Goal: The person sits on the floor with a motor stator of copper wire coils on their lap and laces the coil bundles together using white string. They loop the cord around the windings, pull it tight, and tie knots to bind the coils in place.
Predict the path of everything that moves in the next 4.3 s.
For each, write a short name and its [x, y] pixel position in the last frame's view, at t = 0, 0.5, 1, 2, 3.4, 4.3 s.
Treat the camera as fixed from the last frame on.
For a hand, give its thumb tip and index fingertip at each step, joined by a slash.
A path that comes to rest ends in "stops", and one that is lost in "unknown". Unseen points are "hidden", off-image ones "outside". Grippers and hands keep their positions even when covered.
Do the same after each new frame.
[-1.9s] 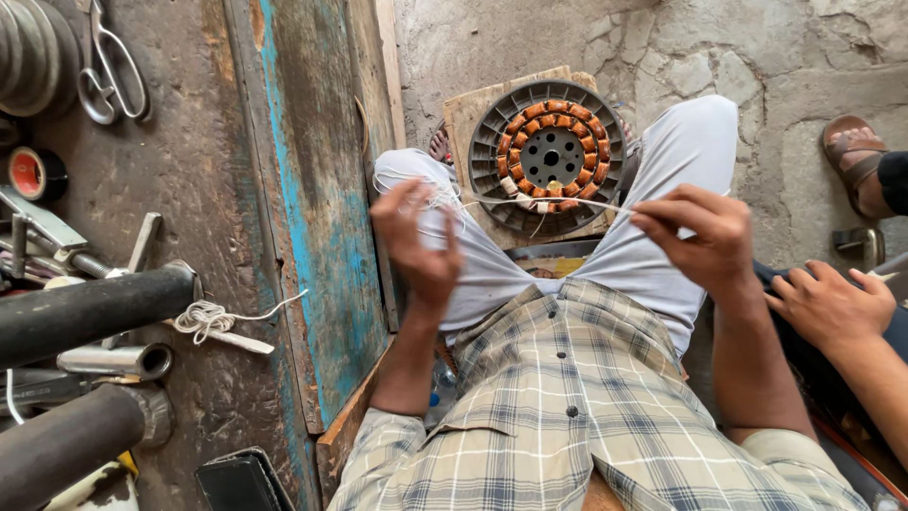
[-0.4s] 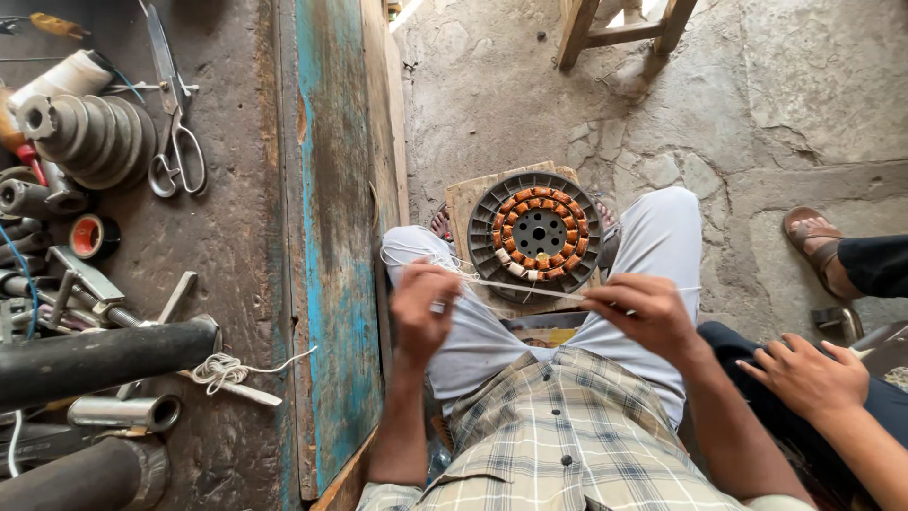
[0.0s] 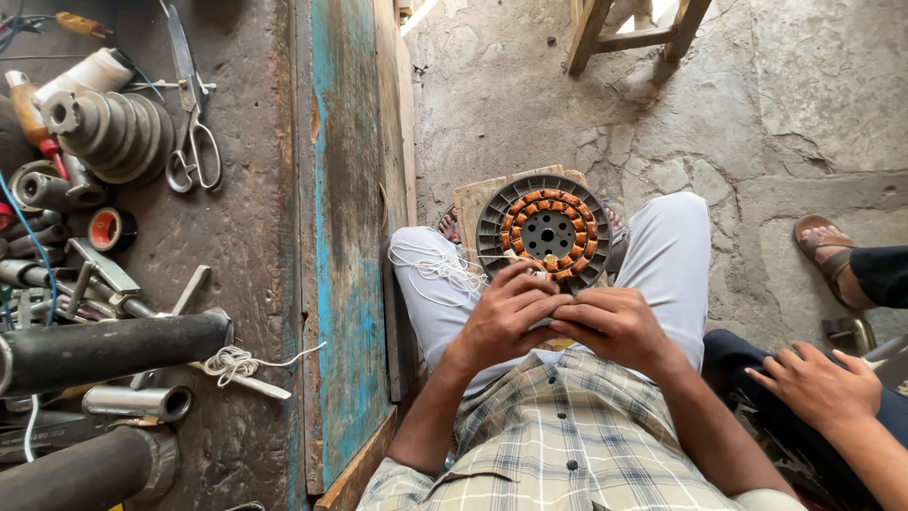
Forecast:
long white lacing string: [461, 273] [486, 293] [565, 344] [475, 279] stops
left hand: [557, 331]/[558, 300] [438, 305]/[452, 296] [545, 390]/[560, 363] [542, 324]/[539, 294] [526, 305]/[524, 293] [537, 303]/[532, 306]
right hand: [562, 326]/[566, 312] [633, 279]/[632, 266] [659, 261]/[644, 254] [555, 331]/[551, 317] [548, 310]/[546, 292] [597, 281]/[607, 281]

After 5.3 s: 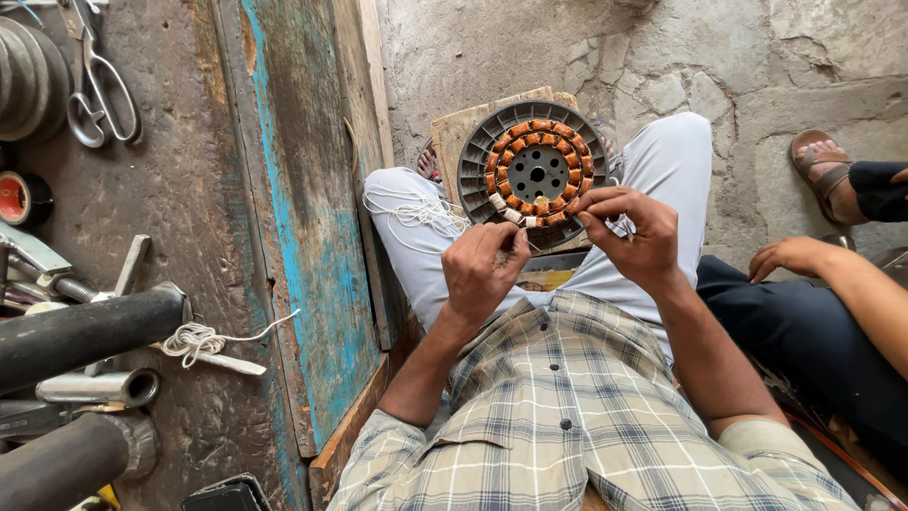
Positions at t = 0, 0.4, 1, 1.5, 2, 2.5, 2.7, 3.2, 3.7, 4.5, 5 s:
long white lacing string: [457, 223] [454, 221] [458, 221] [531, 263] [533, 224] [533, 225] [586, 208] [584, 203] [540, 228] [600, 209] [607, 204]
left hand: [522, 232]/[515, 233] [517, 230]/[512, 222] [538, 246]/[535, 235] [575, 323]/[578, 297] [512, 295]/[538, 278] [506, 266]/[535, 276] [507, 267]/[526, 271] [530, 269]/[542, 271] stops
right hand: [580, 215]/[592, 214] [564, 206]/[568, 196] [562, 205]/[574, 198] [524, 393]/[521, 364] [710, 243]/[705, 225] [620, 265]/[605, 251] [783, 151]/[754, 145] [748, 154]/[745, 131] [649, 244]/[635, 231] [751, 135]/[782, 87] [760, 129]/[786, 93]

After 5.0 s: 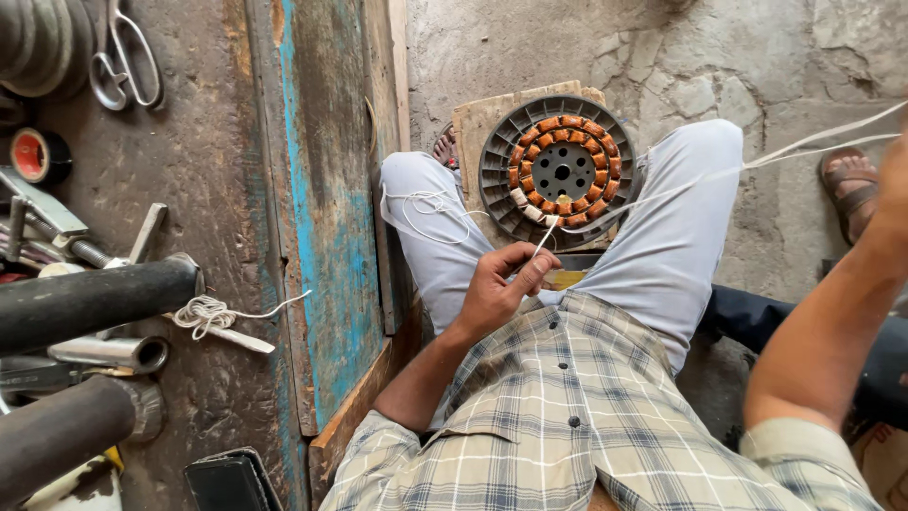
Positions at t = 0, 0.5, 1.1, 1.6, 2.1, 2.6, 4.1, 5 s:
long white lacing string: [624, 207] [634, 206] [636, 211] [638, 202] [636, 200] [625, 212] [570, 200] [577, 171]
left hand: [546, 265]/[556, 267] [541, 264]/[553, 267] [550, 261]/[559, 263] [547, 265]/[557, 265] [546, 267]/[557, 267] [548, 268]/[558, 268] [542, 235]/[540, 203] [555, 233]/[553, 220]
right hand: [791, 142]/[823, 107] [801, 161]/[843, 118] [788, 161]/[827, 115] [817, 148]/[802, 148] [784, 181]/[800, 162] [742, 226]/[755, 184] [556, 241]/[562, 240] [566, 201]/[581, 198]

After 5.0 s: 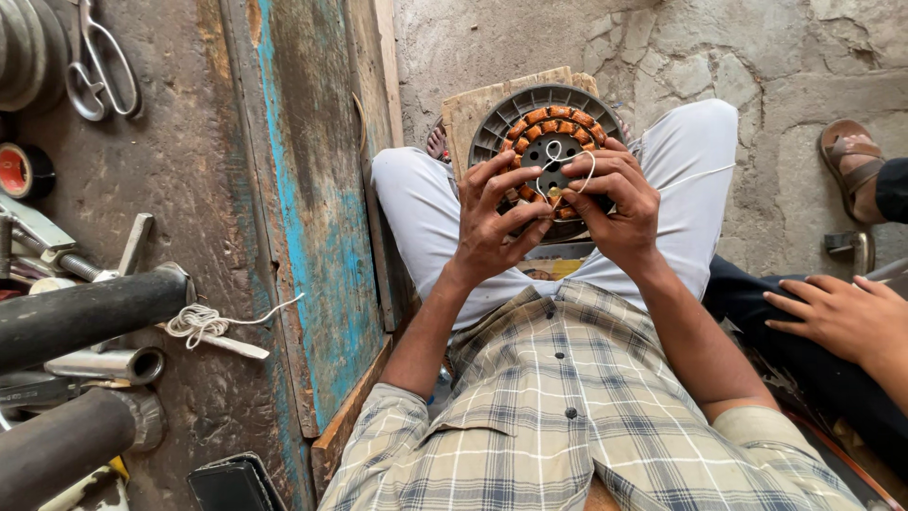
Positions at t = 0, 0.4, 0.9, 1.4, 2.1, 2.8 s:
long white lacing string: [570, 159] [573, 159] [563, 160] [561, 160] [568, 150] [699, 169]
left hand: [551, 223]/[549, 210] [559, 227]/[544, 209] [563, 220]/[541, 202] [548, 212]/[531, 205] [561, 228]/[549, 202] [576, 215]/[564, 201]
right hand: [561, 190]/[576, 187] [561, 190]/[577, 189] [549, 183]/[561, 179] [541, 183]/[556, 178] [558, 178]/[567, 169] [850, 131]/[851, 121]

